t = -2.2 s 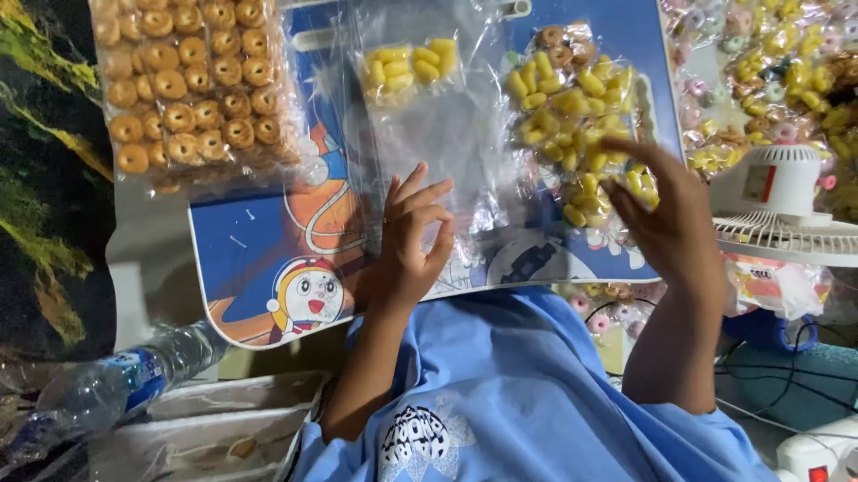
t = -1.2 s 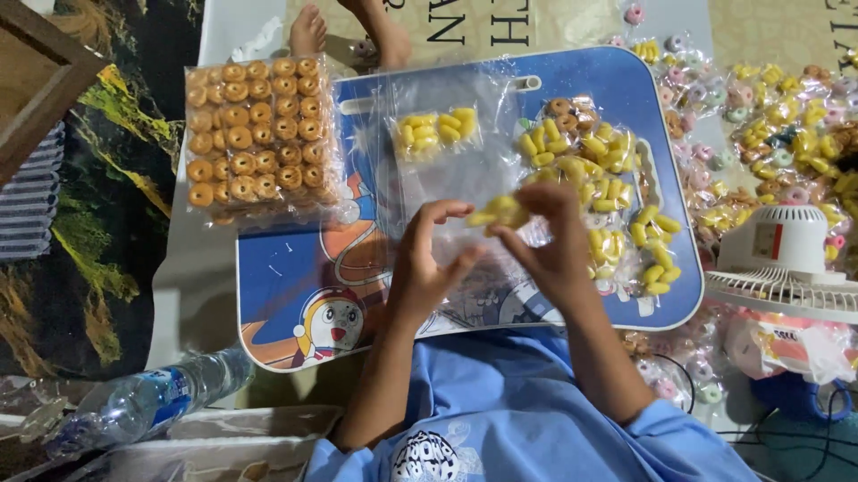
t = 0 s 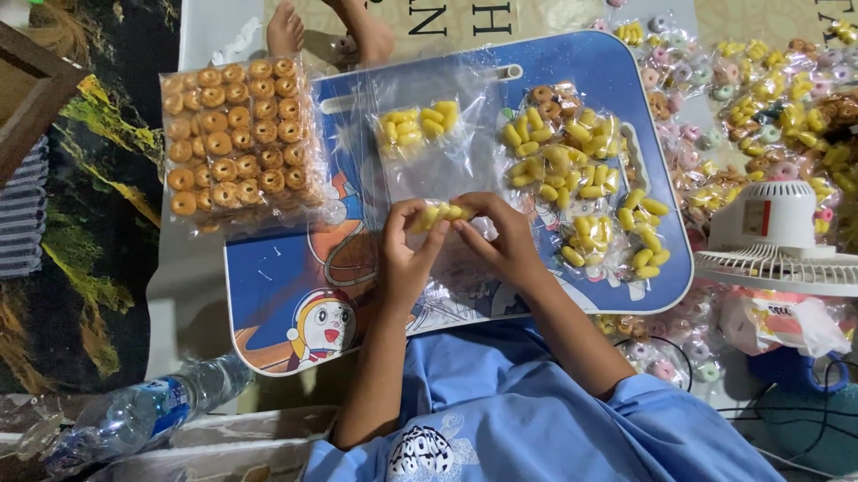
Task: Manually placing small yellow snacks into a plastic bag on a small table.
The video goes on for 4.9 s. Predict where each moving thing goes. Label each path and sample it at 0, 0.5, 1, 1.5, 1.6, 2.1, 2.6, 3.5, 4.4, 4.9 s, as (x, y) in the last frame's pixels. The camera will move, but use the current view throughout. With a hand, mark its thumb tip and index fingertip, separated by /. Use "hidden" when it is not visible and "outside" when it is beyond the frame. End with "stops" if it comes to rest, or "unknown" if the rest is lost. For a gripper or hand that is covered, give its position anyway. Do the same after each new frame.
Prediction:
small packet of yellow snacks: (441, 214) (444, 204) (447, 198) (445, 201) (445, 202) (451, 199) (441, 200) (447, 209) (451, 218) (448, 217)
left hand: (447, 223)/(430, 209) (441, 219)/(426, 202) (436, 223)/(412, 199) (427, 220)/(420, 216) (428, 219)/(419, 214) (443, 223)/(421, 200) (431, 223)/(396, 182) (435, 226)/(422, 196) (445, 227)/(431, 199) (436, 225)/(427, 200)
right hand: (452, 222)/(456, 200) (468, 206)/(489, 165) (475, 201)/(484, 181) (474, 204)/(475, 195) (467, 209)/(473, 201) (478, 201)/(485, 191) (446, 221)/(445, 229) (470, 209)/(474, 192) (481, 202)/(481, 199) (487, 200)/(480, 196)

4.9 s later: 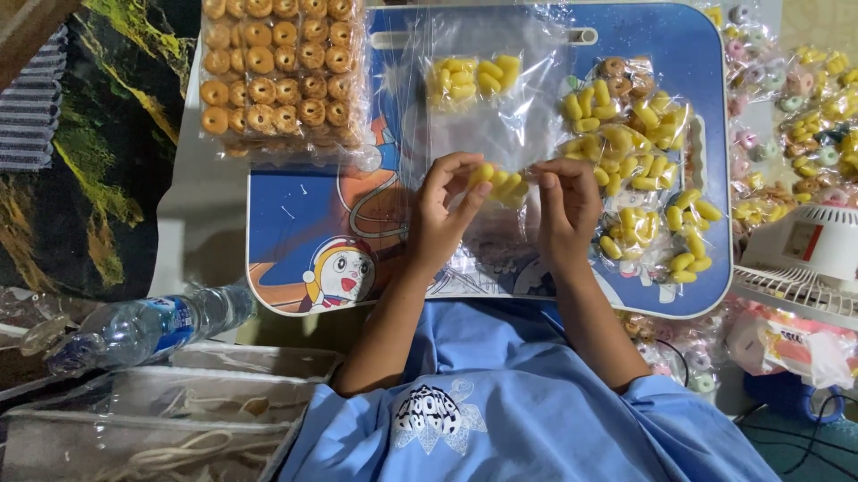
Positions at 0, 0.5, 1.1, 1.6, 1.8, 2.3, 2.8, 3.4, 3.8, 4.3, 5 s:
small packet of yellow snacks: (499, 182) (507, 179) (496, 171) (492, 171) (493, 172) (489, 174) (481, 177) (567, 143) (585, 172) (509, 256) (498, 126)
large clear plastic bag: (485, 131) (485, 131) (485, 131) (485, 131) (485, 131) (485, 131) (485, 131) (485, 131) (479, 140) (478, 141) (472, 152)
left hand: (487, 187)/(481, 159) (495, 193)/(484, 159) (490, 188)/(477, 154) (485, 187)/(471, 160) (487, 188)/(473, 161) (485, 185)/(472, 155) (481, 183)/(468, 153) (504, 237)/(496, 178) (471, 230)/(485, 216) (488, 221)/(482, 215) (506, 236)/(498, 232)
right hand: (545, 170)/(537, 165) (547, 168)/(549, 160) (525, 173)/(533, 163) (528, 174)/(536, 162) (525, 175)/(528, 168) (522, 177)/(524, 172) (511, 182)/(513, 176) (581, 164)/(587, 165) (607, 200)/(604, 174) (533, 268)/(520, 238) (508, 145)/(506, 134)

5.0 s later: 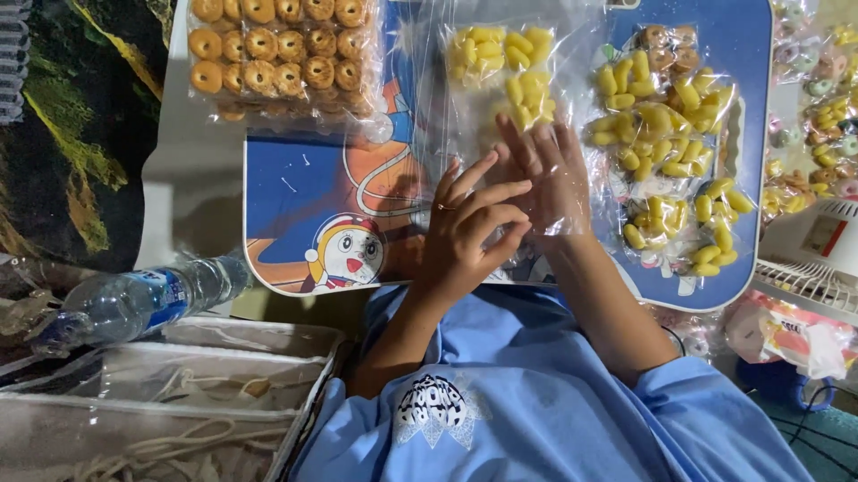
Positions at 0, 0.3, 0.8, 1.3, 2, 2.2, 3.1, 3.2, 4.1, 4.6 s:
small packet of yellow snacks: (528, 99) (533, 59) (526, 54) (529, 66) (532, 63) (536, 59) (531, 60) (534, 61) (527, 54) (526, 54)
right hand: (539, 122)/(534, 109) (533, 89)/(543, 95) (531, 99)/(538, 81) (508, 181)/(538, 113) (492, 160)/(499, 110) (494, 155)/(510, 108) (479, 146)/(520, 90) (494, 138)/(525, 105) (487, 147)/(526, 95) (488, 147)/(527, 103)

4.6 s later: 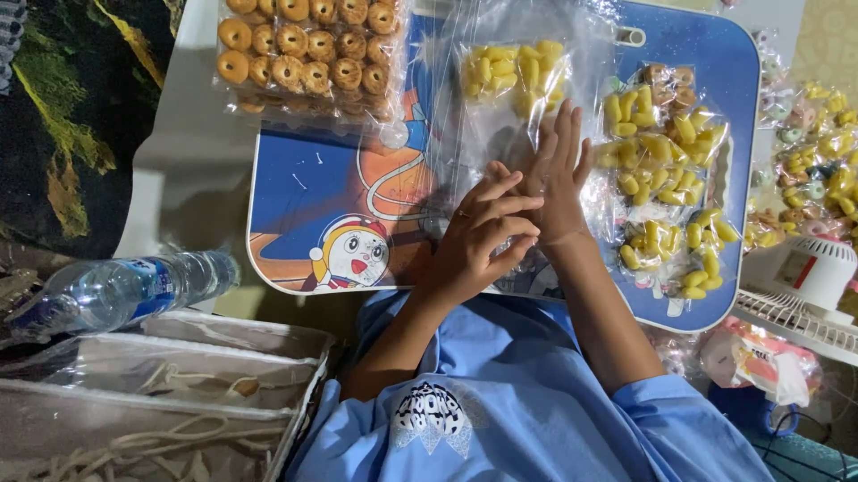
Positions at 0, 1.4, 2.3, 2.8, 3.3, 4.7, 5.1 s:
small packet of yellow snacks: (540, 76) (540, 73) (543, 64) (534, 57) (534, 62) stops
left hand: (537, 240)/(536, 236) (538, 241)/(539, 235) (535, 239)/(535, 235) (512, 213)/(525, 176) (446, 36)/(456, 2) (433, 45)/(446, 13) (505, 88)/(507, 53)
right hand: (497, 160)/(537, 122) (499, 162)/(523, 114) (479, 150)/(525, 93) (495, 153)/(533, 84) (494, 152)/(502, 91) (503, 127)/(489, 91) (489, 145)/(475, 108)

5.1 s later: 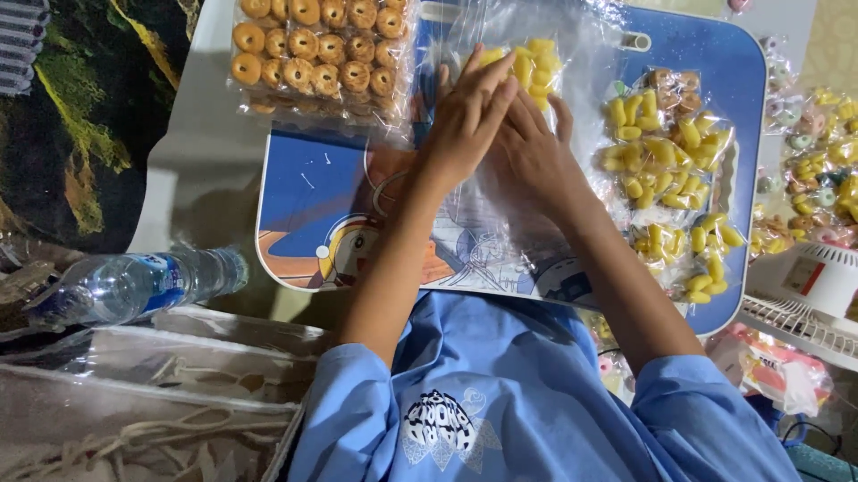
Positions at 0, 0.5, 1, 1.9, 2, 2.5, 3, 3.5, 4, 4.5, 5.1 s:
small packet of yellow snacks: (539, 70) (538, 73) (535, 67) (534, 56) (533, 53) (535, 53) (525, 50) (516, 49) (509, 58) (509, 58) (537, 42)
left hand: (510, 87)/(513, 54) (513, 91)/(511, 53) (513, 96)/(518, 60) (509, 97)/(530, 64) (512, 100)/(531, 79) (514, 102)/(529, 78) (591, 95)/(611, 49) (608, 133)/(615, 146) (601, 146)/(614, 161) (596, 139)/(643, 119) (549, 55)/(539, 38)
right hand: (494, 144)/(481, 108) (505, 172)/(522, 119) (498, 153)/(531, 102) (494, 151)/(527, 89) (495, 148)/(522, 89) (507, 114)/(553, 60) (523, 29)/(588, 34) (513, 68)/(558, 66) (528, 100)/(560, 89) (533, 102)/(555, 84) (485, 102)/(541, 51)

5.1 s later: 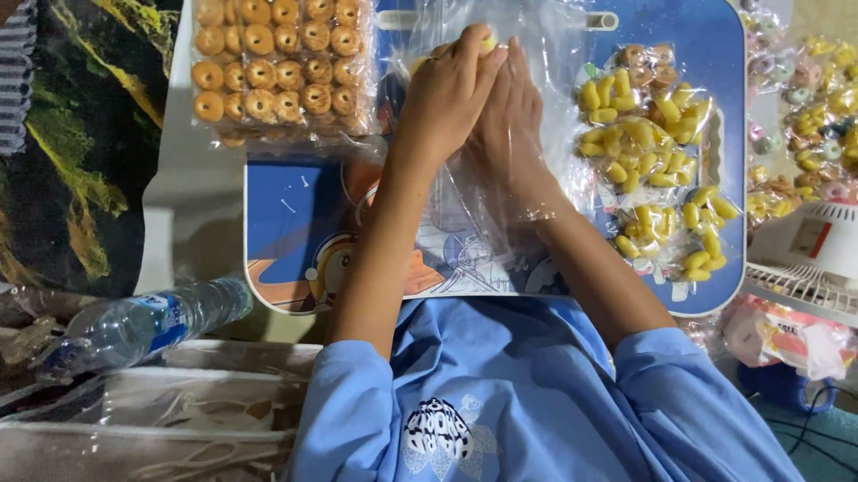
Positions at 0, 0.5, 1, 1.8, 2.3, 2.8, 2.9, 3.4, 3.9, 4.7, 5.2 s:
large clear plastic bag: (496, 134) (504, 136) (502, 138) (508, 149) stops
small packet of yellow snacks: (626, 138) (626, 138) (626, 138) (649, 83) (531, 90) (538, 87) (537, 87) (540, 94) (546, 87) (560, 87) (553, 80)
left hand: (500, 56)/(490, 39) (503, 66)/(496, 51) (508, 90)/(508, 75) (551, 85)/(553, 37) (533, 90)/(530, 51) (536, 95)/(532, 61) (536, 93)/(536, 67) (528, 85)/(532, 69) (521, 74)/(528, 71) (538, 102)/(534, 66) (535, 94)/(532, 68)
right hand: (448, 109)/(497, 50) (497, 261)/(475, 227) (672, 165)/(680, 123) (649, 102)/(691, 53) (542, 103)/(575, 49) (549, 96)/(562, 64) (549, 96)/(561, 65) (555, 93)/(561, 75) (580, 77)/(578, 76) (607, 72)/(606, 77) (585, 79)/(588, 83)

